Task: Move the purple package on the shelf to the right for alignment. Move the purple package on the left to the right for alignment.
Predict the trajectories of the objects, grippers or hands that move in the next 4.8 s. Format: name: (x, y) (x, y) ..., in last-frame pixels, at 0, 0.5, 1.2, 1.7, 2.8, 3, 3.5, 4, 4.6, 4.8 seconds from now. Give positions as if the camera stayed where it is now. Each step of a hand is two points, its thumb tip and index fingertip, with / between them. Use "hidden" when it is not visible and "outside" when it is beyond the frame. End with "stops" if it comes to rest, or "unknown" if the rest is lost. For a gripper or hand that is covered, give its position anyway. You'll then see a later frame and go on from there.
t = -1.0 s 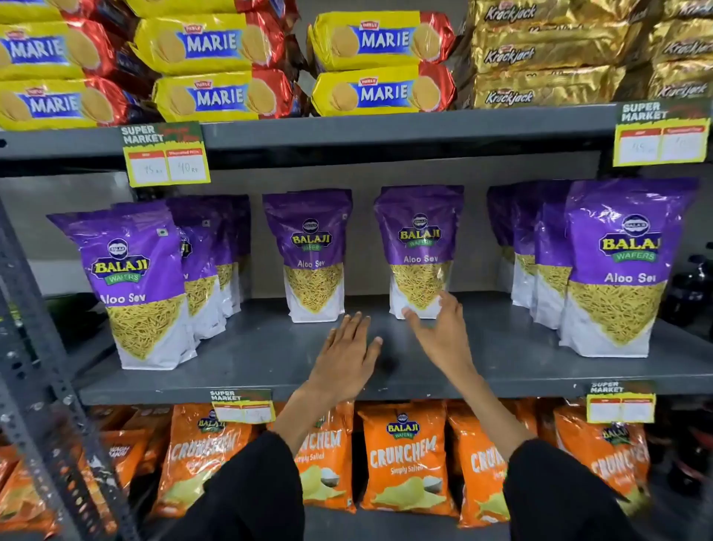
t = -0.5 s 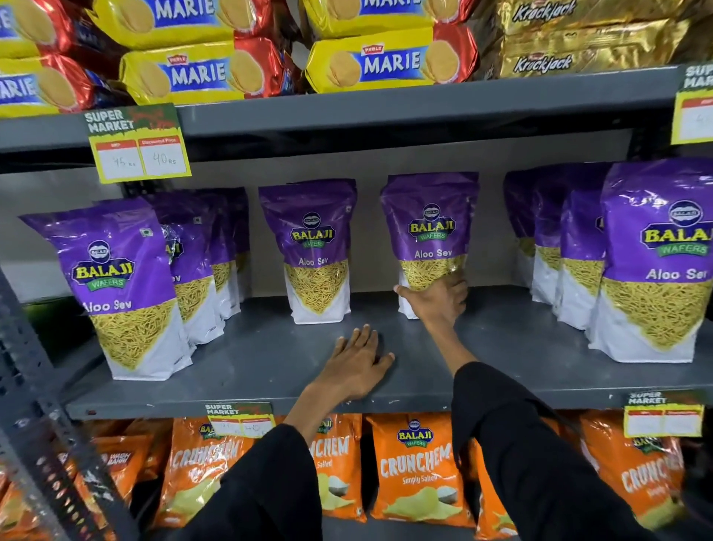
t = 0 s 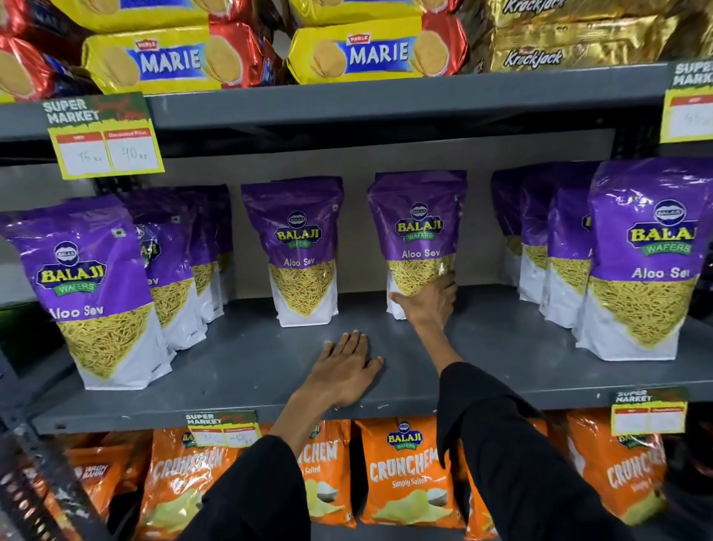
purple Aloo Sev pouch: (419, 249) (425, 257) (451, 276) (460, 284) (454, 277) (453, 274) (451, 271) (442, 271) stops
left hand: (378, 357)/(362, 332) (380, 356)/(363, 332) (379, 357)/(363, 334) (378, 359)/(363, 335) (380, 359)/(364, 334) (380, 359)/(363, 334) (379, 359)/(364, 335) (379, 359)/(363, 335) (370, 352)/(359, 328) (325, 344)/(316, 323)
right hand: (389, 297)/(454, 276) (393, 311)/(464, 287) (409, 342)/(496, 314) (416, 352)/(504, 321) (418, 342)/(496, 312) (417, 335)/(494, 308) (415, 335)/(491, 306) (406, 336)/(480, 307) (408, 340)/(458, 313) (354, 329)/(374, 304)

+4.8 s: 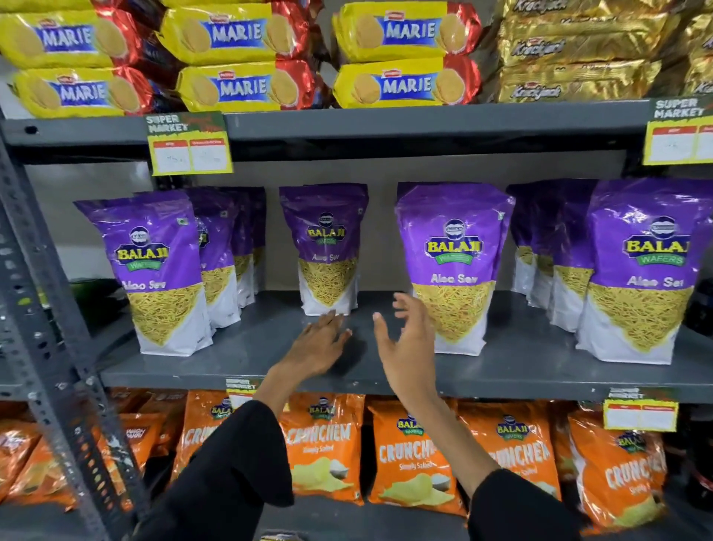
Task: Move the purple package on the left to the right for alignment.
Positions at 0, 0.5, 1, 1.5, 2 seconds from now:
purple Aloo Sev pouch: (326, 251) (327, 251) (329, 252) (325, 260) (318, 270)
left hand: (349, 329)/(342, 312) (277, 337)/(273, 318) stops
right hand: (378, 314)/(396, 294) (299, 289)/(358, 272) (298, 298)/(359, 273) (291, 310)/(354, 286) (285, 326)/(354, 295)

